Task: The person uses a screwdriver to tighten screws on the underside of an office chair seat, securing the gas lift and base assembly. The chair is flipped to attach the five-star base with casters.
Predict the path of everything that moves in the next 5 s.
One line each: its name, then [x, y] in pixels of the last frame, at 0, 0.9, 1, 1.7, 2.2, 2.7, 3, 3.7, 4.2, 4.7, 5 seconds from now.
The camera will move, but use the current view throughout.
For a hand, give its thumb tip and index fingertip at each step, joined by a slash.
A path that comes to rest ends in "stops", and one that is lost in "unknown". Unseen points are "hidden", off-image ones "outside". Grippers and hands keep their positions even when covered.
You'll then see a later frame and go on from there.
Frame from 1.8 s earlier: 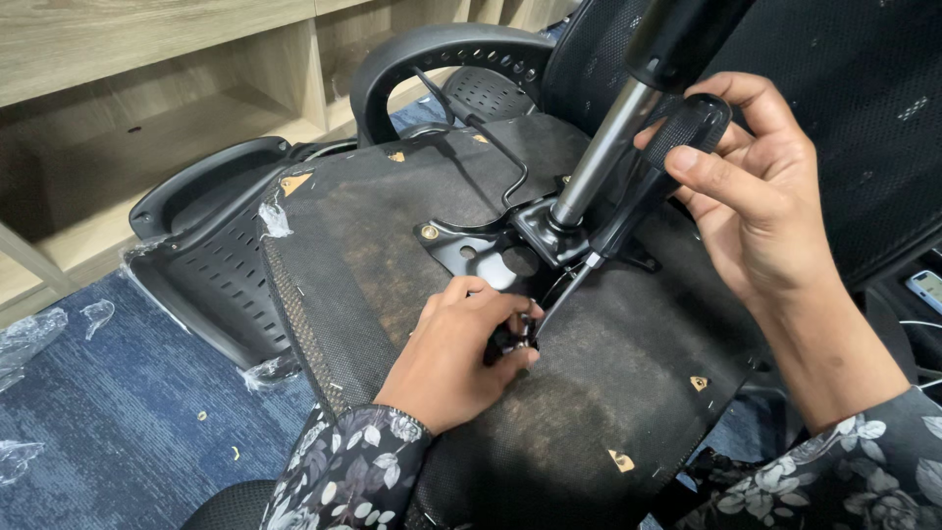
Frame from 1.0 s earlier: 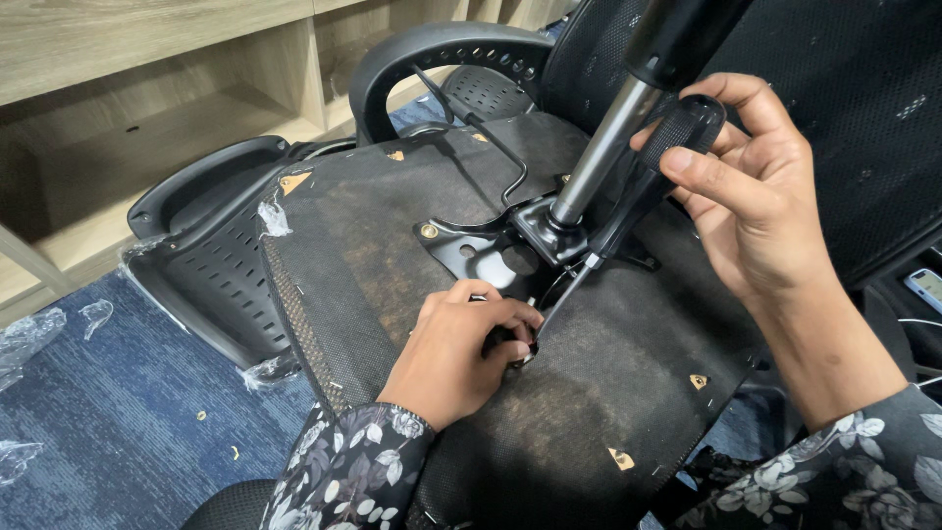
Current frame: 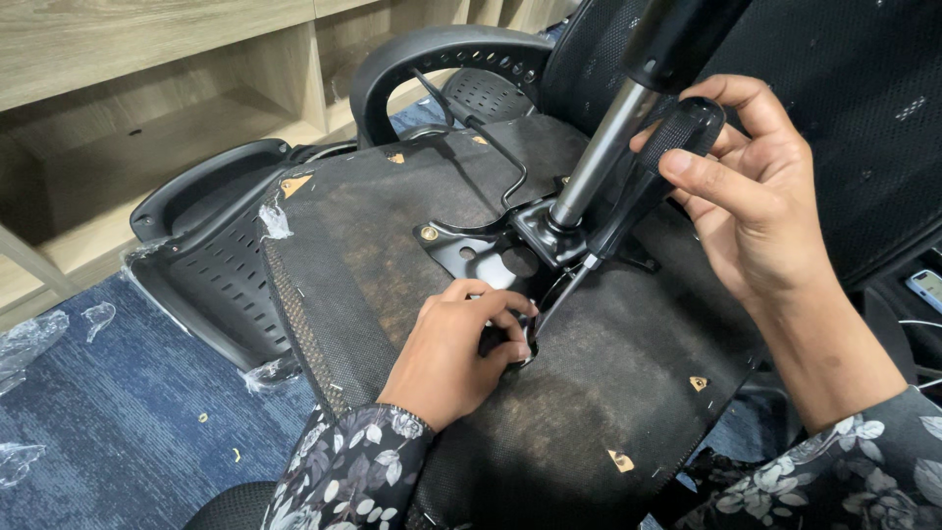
black-handled screwdriver: [636, 196] [637, 196] [637, 194] [637, 193] [644, 188] [628, 199] [616, 205] [612, 212] [605, 216] [576, 214] [588, 211]
left hand: [523, 348]/[533, 316] [522, 350]/[531, 305] [524, 348]/[530, 311] [523, 342]/[525, 299] [522, 341]/[524, 305] [493, 330]/[527, 296] [497, 337]/[532, 315] [513, 339]/[531, 321] [519, 342]/[531, 319] [513, 339]/[520, 323] [515, 351]/[523, 329]
right hand: [673, 157]/[691, 103] [671, 158]/[688, 105] [670, 157]/[688, 104] [670, 156]/[689, 104] [673, 147]/[697, 105] [658, 163]/[674, 113] [640, 177]/[669, 124] [629, 183]/[680, 117] [610, 204]/[683, 128] [623, 194]/[611, 114] [614, 190]/[651, 116]

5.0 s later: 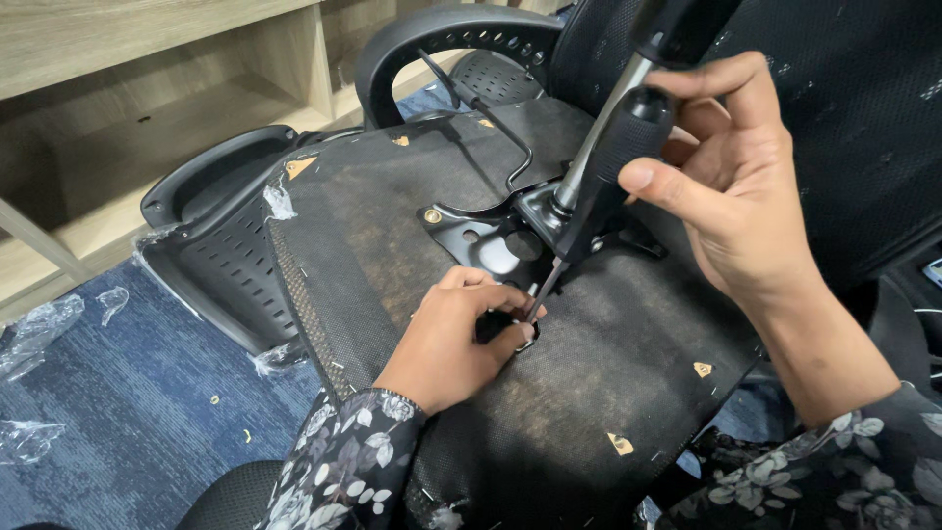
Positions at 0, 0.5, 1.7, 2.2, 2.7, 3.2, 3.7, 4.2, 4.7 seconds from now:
black-handled screwdriver: [601, 193] [600, 196] [598, 197] [607, 208] [614, 197] [611, 202] [606, 202] [616, 200] [618, 183]
left hand: [523, 338]/[531, 315] [522, 340]/[528, 321] [538, 328]/[523, 325] [534, 343]/[518, 329] [529, 337]/[529, 323] [531, 338]/[514, 331] [528, 334]/[520, 323] [526, 331]/[528, 314] [517, 316]/[531, 304]
right hand: [628, 170]/[670, 91] [644, 162]/[660, 76] [664, 162]/[641, 91] [648, 158]/[698, 120] [668, 147]/[682, 101] [688, 148]/[657, 103] [660, 182]/[685, 116] [668, 165]/[631, 94] [657, 148]/[643, 100]

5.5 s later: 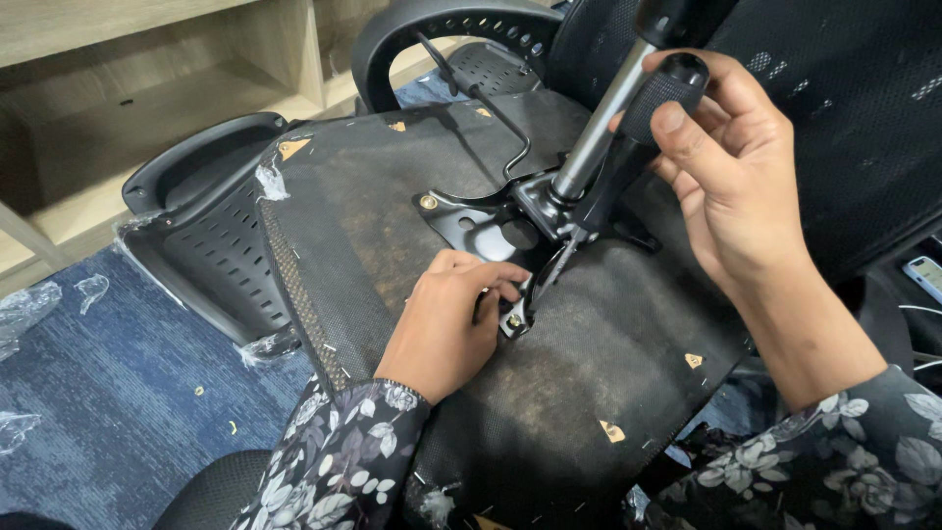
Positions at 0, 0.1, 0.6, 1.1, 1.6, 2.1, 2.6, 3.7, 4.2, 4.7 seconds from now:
black-handled screwdriver: [620, 166] [619, 165] [611, 170] [614, 171] [614, 176] [603, 174] [606, 173] [596, 172] stops
left hand: [489, 294]/[523, 273] [491, 296]/[523, 275] [500, 307]/[531, 286] [502, 310]/[533, 286] [514, 319]/[532, 292] [523, 321]/[518, 303] [522, 321]/[519, 303] [526, 322]/[520, 307] stops
right hand: [661, 113]/[659, 70] [660, 114]/[656, 68] [640, 127]/[652, 86] [632, 137]/[657, 89] [625, 158]/[668, 97] [654, 150]/[649, 49] [625, 152]/[651, 68] [636, 159]/[640, 61] [632, 150]/[643, 68] [646, 154]/[643, 69]

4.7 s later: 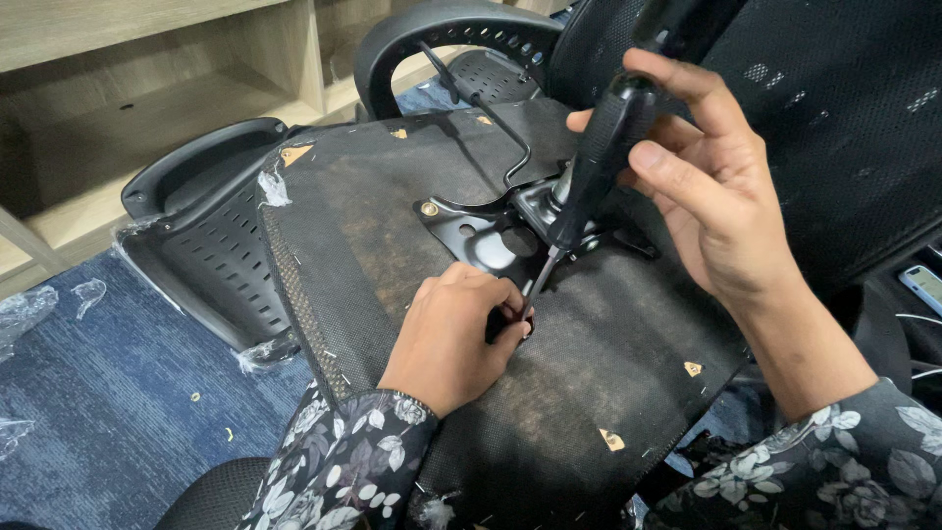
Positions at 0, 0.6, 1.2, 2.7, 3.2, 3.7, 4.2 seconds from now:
right hand: [645, 162]/[641, 79] [660, 142]/[659, 87] [627, 159]/[646, 92] [658, 143]/[658, 85] [668, 128]/[649, 66] [669, 136]/[658, 79] [651, 158]/[660, 87]

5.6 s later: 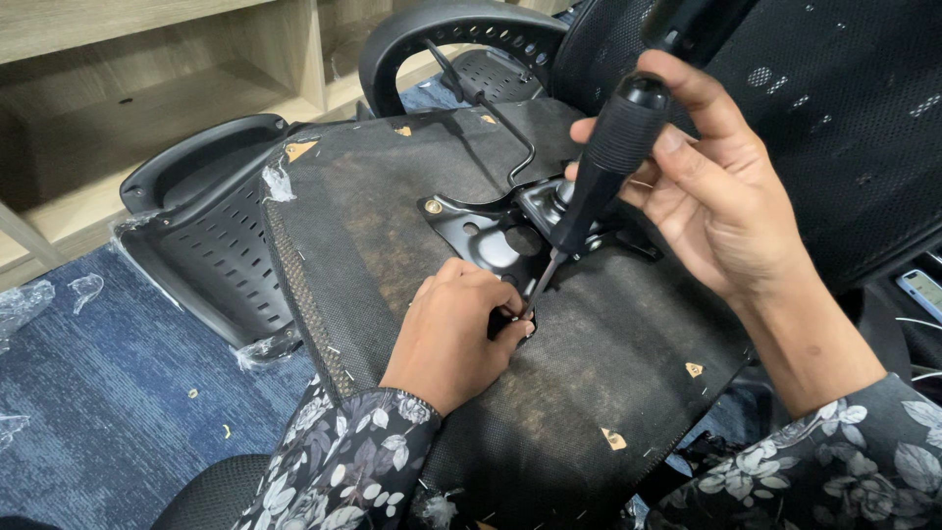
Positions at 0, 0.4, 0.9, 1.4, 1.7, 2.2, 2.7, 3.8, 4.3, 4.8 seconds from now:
left hand: [526, 329]/[516, 317] [526, 328]/[517, 316] [518, 327]/[521, 307] [528, 308]/[530, 288] [526, 309]/[528, 292] stops
right hand: [664, 139]/[649, 68] [650, 145]/[665, 75] [647, 160]/[655, 68] [634, 162]/[636, 75] [639, 165]/[646, 91] [658, 163]/[636, 75] [624, 188]/[644, 110] [632, 160]/[634, 96] [625, 158]/[672, 105] [635, 161]/[636, 72]

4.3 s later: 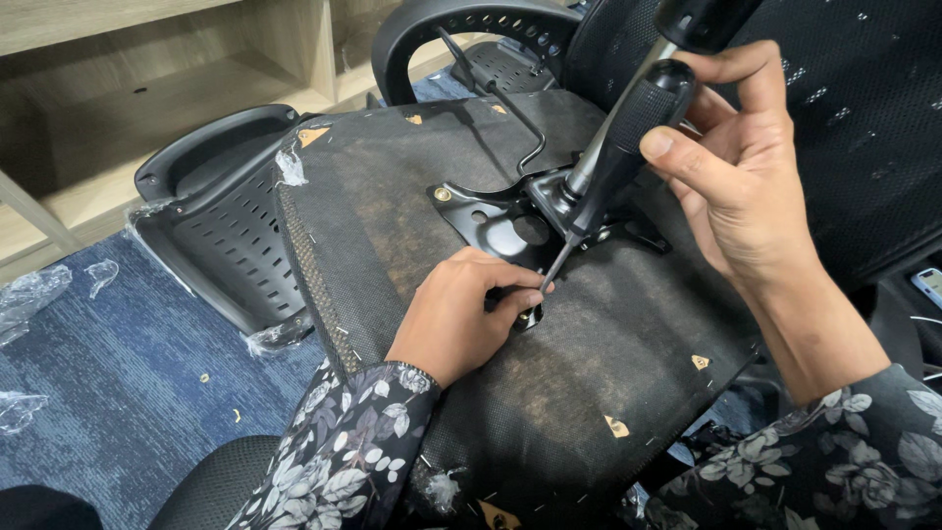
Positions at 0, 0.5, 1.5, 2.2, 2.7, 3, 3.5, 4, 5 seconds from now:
right hand: [647, 142]/[697, 88] [657, 145]/[661, 54] [659, 135]/[667, 47] [652, 146]/[667, 53] [653, 144]/[670, 46] [649, 149]/[672, 48] [648, 151]/[675, 55] [642, 144]/[684, 71] [639, 143]/[687, 78]

